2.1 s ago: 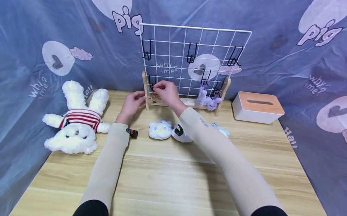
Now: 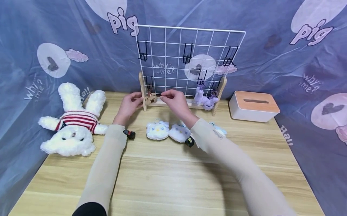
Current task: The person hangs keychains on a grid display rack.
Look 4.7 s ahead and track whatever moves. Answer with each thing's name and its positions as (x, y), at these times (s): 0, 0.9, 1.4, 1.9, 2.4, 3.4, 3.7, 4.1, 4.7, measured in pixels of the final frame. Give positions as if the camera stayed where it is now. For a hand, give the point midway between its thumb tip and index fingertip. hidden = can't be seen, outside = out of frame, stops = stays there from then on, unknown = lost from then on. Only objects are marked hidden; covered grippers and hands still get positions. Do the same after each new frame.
right hand: (164, 96) (195, 111) (211, 114) (216, 122) (216, 125) (216, 125) (215, 125) (216, 120) (218, 117)

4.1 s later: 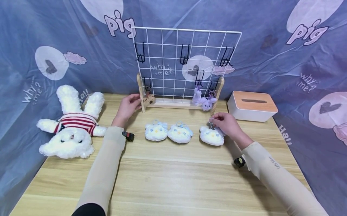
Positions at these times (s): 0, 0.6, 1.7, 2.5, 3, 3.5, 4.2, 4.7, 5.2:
white cat plush keychain: (212, 136) (212, 136) (211, 124) (218, 106) (222, 94) (224, 87) (222, 84) stops
right hand: (214, 120) (216, 117) (220, 114) (229, 87) (235, 73) (240, 64) (236, 62) (234, 59) (232, 58)

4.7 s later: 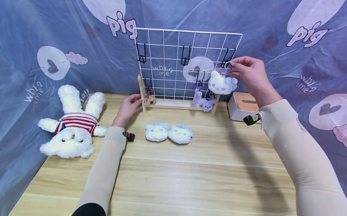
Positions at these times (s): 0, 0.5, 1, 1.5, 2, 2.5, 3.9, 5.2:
right hand: (234, 61) (233, 59) (235, 61) (239, 66) (237, 78) (221, 93) (191, 114) (183, 123)

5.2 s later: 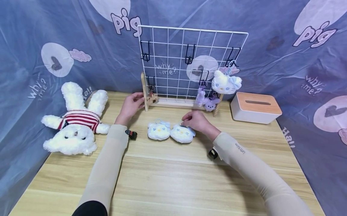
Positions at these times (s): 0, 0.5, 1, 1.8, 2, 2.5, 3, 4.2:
white cat plush keychain: (183, 134) (183, 134) (183, 134) (183, 134) (183, 134) (182, 134) (182, 134) (178, 125)
right hand: (185, 123) (185, 125) (186, 125) (184, 124) (183, 123) (184, 119) (184, 118) (184, 112)

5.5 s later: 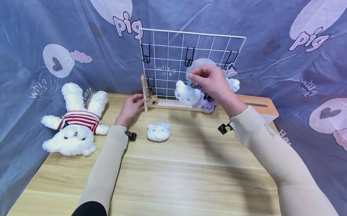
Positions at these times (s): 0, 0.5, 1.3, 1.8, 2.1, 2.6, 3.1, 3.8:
white cat plush keychain: (188, 94) (186, 86) (189, 83) (187, 82) stops
right hand: (193, 76) (193, 65) (195, 61) (194, 60) (194, 60) (194, 60) (195, 61) (195, 73)

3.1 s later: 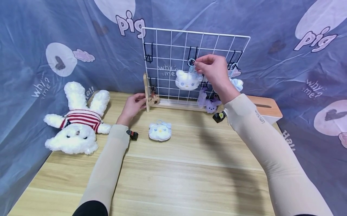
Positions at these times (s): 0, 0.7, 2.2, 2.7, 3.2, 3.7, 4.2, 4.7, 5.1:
right hand: (198, 61) (198, 73) (169, 102) (164, 108) (163, 114) (162, 119) (161, 123) stops

